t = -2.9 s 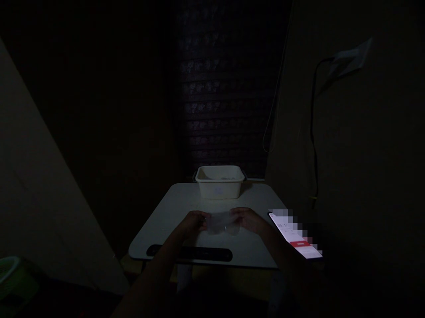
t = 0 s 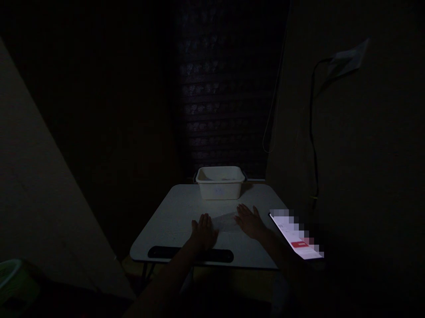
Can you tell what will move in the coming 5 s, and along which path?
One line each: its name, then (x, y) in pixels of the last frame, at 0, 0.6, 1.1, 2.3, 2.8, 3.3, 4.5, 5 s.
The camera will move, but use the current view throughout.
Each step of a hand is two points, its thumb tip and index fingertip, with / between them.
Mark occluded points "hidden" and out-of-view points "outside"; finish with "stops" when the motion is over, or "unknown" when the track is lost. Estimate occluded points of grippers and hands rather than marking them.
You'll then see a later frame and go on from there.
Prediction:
right hand: (235, 218)/(235, 209) (220, 222)/(221, 212) (242, 221)/(241, 211) (237, 221)/(236, 212) (230, 220)/(229, 211) (233, 223)/(232, 214) (237, 223)/(237, 214) (238, 217)/(237, 209)

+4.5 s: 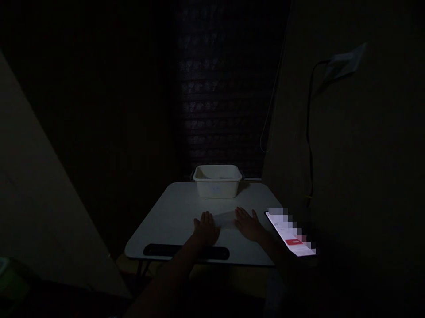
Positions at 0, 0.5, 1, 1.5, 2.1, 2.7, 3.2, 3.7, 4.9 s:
clear plastic bag: (224, 219) (226, 221) (223, 222) (224, 226) (223, 227) (223, 207) (227, 221) hidden hidden
left hand: (219, 227)/(212, 216) (217, 224)/(215, 215) (217, 226)/(212, 215) (212, 221)/(213, 219) (209, 222)/(214, 214) (210, 208)/(213, 208) (215, 226)/(217, 222) (224, 231)/(220, 215) (223, 227)/(222, 216)
right hand: (234, 221)/(233, 212) (234, 215)/(233, 208) (231, 221)/(231, 211) (236, 218)/(232, 214) (234, 218)/(230, 218) (237, 205)/(233, 204) (246, 219)/(238, 214) (218, 222)/(215, 214) (221, 220)/(219, 212)

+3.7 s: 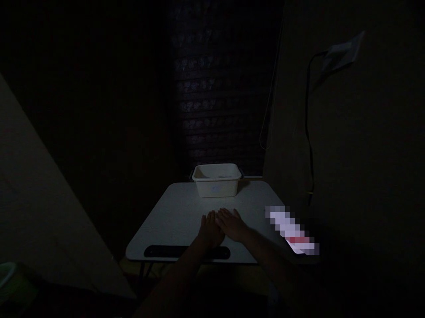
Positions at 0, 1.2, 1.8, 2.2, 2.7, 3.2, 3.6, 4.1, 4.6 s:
left hand: (224, 230)/(221, 215) (223, 227)/(222, 216) (216, 227)/(213, 217) (210, 224)/(207, 213) (215, 225)/(212, 214) (211, 224)/(206, 214) (221, 226)/(220, 212) (217, 225)/(214, 214) (209, 222)/(205, 212)
right hand: (217, 221)/(215, 214) (221, 219)/(218, 211) (226, 222)/(225, 212) (231, 219)/(229, 209) (217, 223)/(216, 213) (231, 219)/(231, 210) (216, 220)/(214, 212) (226, 223)/(225, 213) (234, 219)/(234, 210)

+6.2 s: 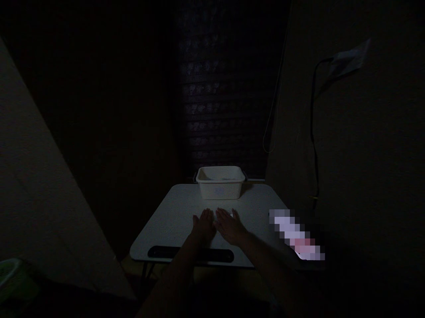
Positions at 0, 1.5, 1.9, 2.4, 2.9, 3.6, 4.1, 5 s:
clear plastic bag: (215, 218) (217, 218) (222, 221) (219, 219) (218, 220) (216, 225) (220, 229) (222, 237)
left hand: (214, 224)/(212, 213) (217, 226)/(216, 215) (211, 224)/(209, 216) (216, 224)/(215, 214) (213, 224)/(212, 216) (207, 221)/(204, 228) (215, 250)/(219, 229) (215, 244)/(219, 241)
right hand: (216, 223)/(215, 213) (217, 224)/(216, 215) (233, 222)/(233, 213) (221, 223)/(220, 213) (223, 223)/(223, 214) (238, 227)/(232, 219) (231, 262)/(223, 240) (230, 246)/(227, 241)

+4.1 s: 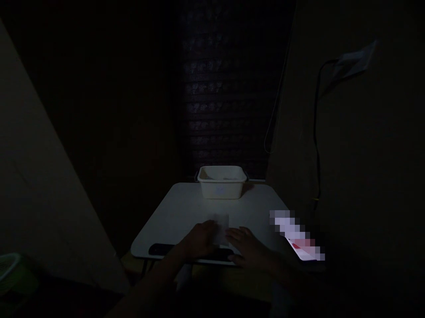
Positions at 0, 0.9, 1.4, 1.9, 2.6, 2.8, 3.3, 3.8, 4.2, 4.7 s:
left hand: (216, 250)/(220, 228) (215, 244)/(220, 240) (215, 233)/(216, 239) (212, 224)/(211, 220) (229, 237)/(226, 224) (230, 240)/(227, 226) (229, 241)/(227, 225) (216, 234)/(208, 218) (233, 253)/(228, 222) (234, 257)/(228, 226)
right hand: (232, 262)/(224, 239) (230, 245)/(227, 241) (233, 233)/(233, 238) unknown

